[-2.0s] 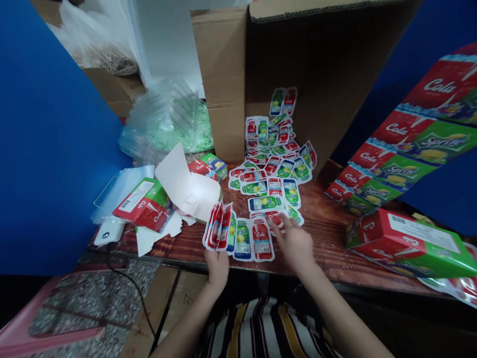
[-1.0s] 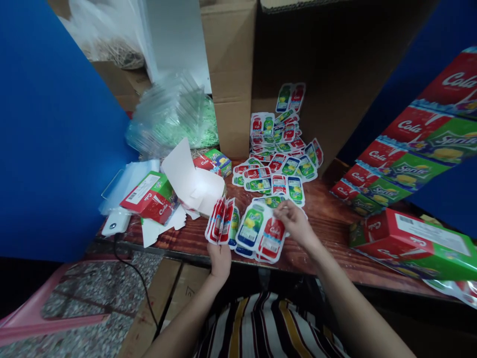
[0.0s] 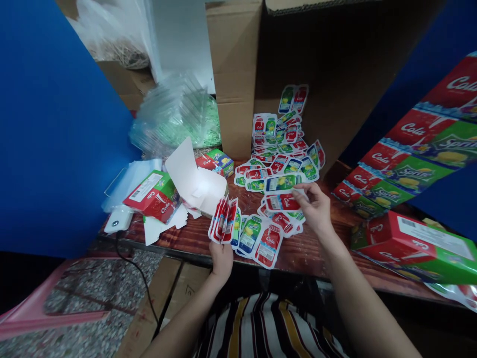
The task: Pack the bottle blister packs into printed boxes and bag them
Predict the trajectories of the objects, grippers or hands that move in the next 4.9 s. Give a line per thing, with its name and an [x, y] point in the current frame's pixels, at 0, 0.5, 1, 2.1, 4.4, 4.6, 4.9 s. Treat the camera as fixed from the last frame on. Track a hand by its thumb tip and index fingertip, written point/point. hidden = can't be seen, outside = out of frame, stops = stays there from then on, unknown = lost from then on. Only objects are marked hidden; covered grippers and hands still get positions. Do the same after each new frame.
thick stack of bottle blister packs: [224, 221] [224, 220] [224, 221] [225, 221] [260, 242] [257, 242] [261, 227]
bottle blister pack: [283, 189] [281, 210] [296, 198] [267, 242] hidden hidden hidden
left hand: [227, 233]/[228, 226] [227, 232]/[227, 222] [227, 233]/[227, 221] [227, 233]/[228, 223] [261, 227]/[249, 220] [261, 237]/[255, 228] [257, 244]/[247, 215]
right hand: [295, 192]/[295, 188] [284, 211]/[296, 199] [299, 201]/[297, 197] [292, 211]/[298, 199] unknown

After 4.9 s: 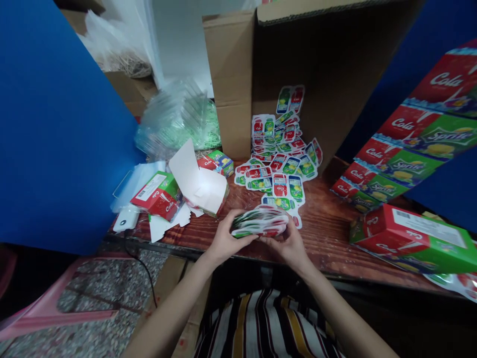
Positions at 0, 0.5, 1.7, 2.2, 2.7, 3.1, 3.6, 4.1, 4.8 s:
thick stack of bottle blister packs: [259, 222] [247, 222] [246, 229] stops
small bunch of bottle blister packs: [288, 188] [288, 188] [286, 189] [289, 188] [279, 194] [285, 218] [301, 211] [287, 217] [286, 218]
left hand: [255, 238]/[245, 211] [248, 235]/[239, 215] [245, 229]/[242, 225] stops
right hand: [261, 238]/[272, 212] [253, 236]/[257, 215] [289, 193]/[303, 192] [294, 190]/[303, 186] [288, 197]/[289, 197] [292, 216]/[293, 212] [305, 215]/[316, 219] [291, 203]/[296, 196] [256, 168]/[255, 165]

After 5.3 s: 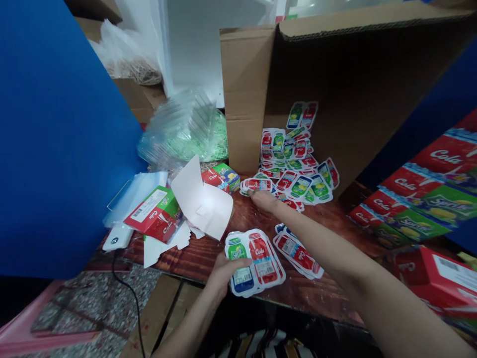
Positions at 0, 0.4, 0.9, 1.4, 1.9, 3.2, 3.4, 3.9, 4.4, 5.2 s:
thick stack of bottle blister packs: [253, 262] [253, 261] [253, 263] [254, 262] [254, 262] [254, 262] [253, 262] [259, 261] [262, 265] [266, 267]
small bunch of bottle blister packs: [299, 252] [299, 252] [299, 252] [303, 251] [302, 251] [299, 250] [299, 250] [273, 234] [264, 262] hidden
small bunch of bottle blister packs: [256, 186] [279, 193] [314, 243] [307, 249] hidden hidden hidden hidden hidden hidden
left hand: [253, 262]/[249, 251] [253, 263]/[248, 252] [254, 263]/[250, 254] [253, 263]/[249, 253] [254, 264]/[249, 253] [253, 263]/[249, 253] [254, 264]/[249, 253] [259, 258]/[255, 250] [255, 259]/[253, 246] [266, 259]/[262, 242]
right hand: [255, 197]/[251, 193] [288, 193]/[284, 187] [326, 236]/[323, 232] [334, 252]/[318, 241] [296, 246]/[311, 230] [294, 244]/[310, 233] [294, 244]/[305, 245] [279, 246]/[289, 236] [276, 283]/[263, 269] [278, 273]/[263, 276]

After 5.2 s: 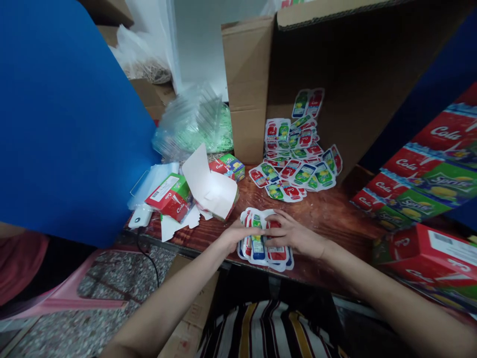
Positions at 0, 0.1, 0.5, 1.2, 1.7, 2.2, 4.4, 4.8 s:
printed Cola/Sprite box with white interior: [218, 194] [218, 194] [218, 194] [218, 194] [218, 194] [218, 194] [226, 198] [263, 224]
thick stack of bottle blister packs: [265, 241] [265, 241] [268, 237] [280, 226] [280, 226] [277, 223] [264, 230] [301, 279]
left hand: [265, 232]/[263, 221] [263, 234]/[261, 223] [261, 235]/[258, 224] [279, 246]/[266, 213] [280, 242]/[269, 217] [279, 229]/[272, 215] [262, 237]/[253, 218] [299, 313]/[285, 262]
right hand: [277, 246]/[263, 248] [279, 242]/[264, 242] [289, 227]/[293, 213] [285, 242]/[294, 216] [284, 246]/[286, 219] [285, 227]/[284, 212] [276, 225]/[272, 216] [325, 282]/[319, 247]

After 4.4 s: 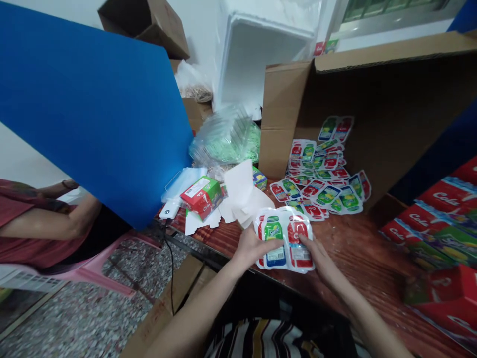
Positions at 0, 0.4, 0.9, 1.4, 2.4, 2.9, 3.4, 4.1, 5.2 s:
printed Cola/Sprite box with white interior: [250, 204] [287, 231] [283, 229] [286, 233] [283, 234] [283, 234] [283, 234] [282, 228] [282, 221]
thick stack of bottle blister packs: [285, 239] [321, 290] [251, 299] [228, 267] [288, 225] [284, 229] [282, 229] [281, 230] [283, 224]
left hand: [284, 243]/[275, 226] [320, 313]/[308, 267] [239, 302]/[244, 274] [220, 274]/[223, 266] [290, 223]/[284, 215] unknown
right hand: [298, 236]/[293, 229] [347, 301]/[341, 268] [297, 242]/[286, 234] [265, 225]/[265, 224] [292, 210]/[290, 205] [284, 216]/[290, 205] [280, 218]/[285, 205] [281, 242]/[277, 232] [272, 235]/[263, 229]

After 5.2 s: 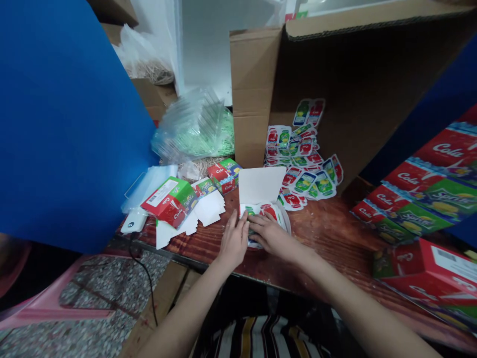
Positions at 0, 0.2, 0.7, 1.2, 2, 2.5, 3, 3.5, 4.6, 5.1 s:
printed Cola/Sprite box with white interior: [262, 221] [261, 221] [263, 221] [260, 228] [265, 228] [266, 231] [262, 233] [258, 238] stops
left hand: [248, 226]/[248, 212] [248, 225]/[247, 214] [271, 238]/[283, 229] [270, 244]/[279, 236] [250, 220]/[245, 204] [243, 223]/[248, 221] [239, 231]/[249, 223] [248, 264]/[251, 235] [246, 258]/[256, 249] [250, 264]/[256, 250]
right hand: [253, 237]/[243, 231] [273, 229]/[275, 211] [282, 227]/[286, 210] [276, 243]/[271, 221] [279, 237]/[279, 198] [280, 234]/[273, 224] [279, 248]/[265, 229] [271, 272]/[261, 235] [278, 264]/[266, 246] [278, 270]/[268, 260]

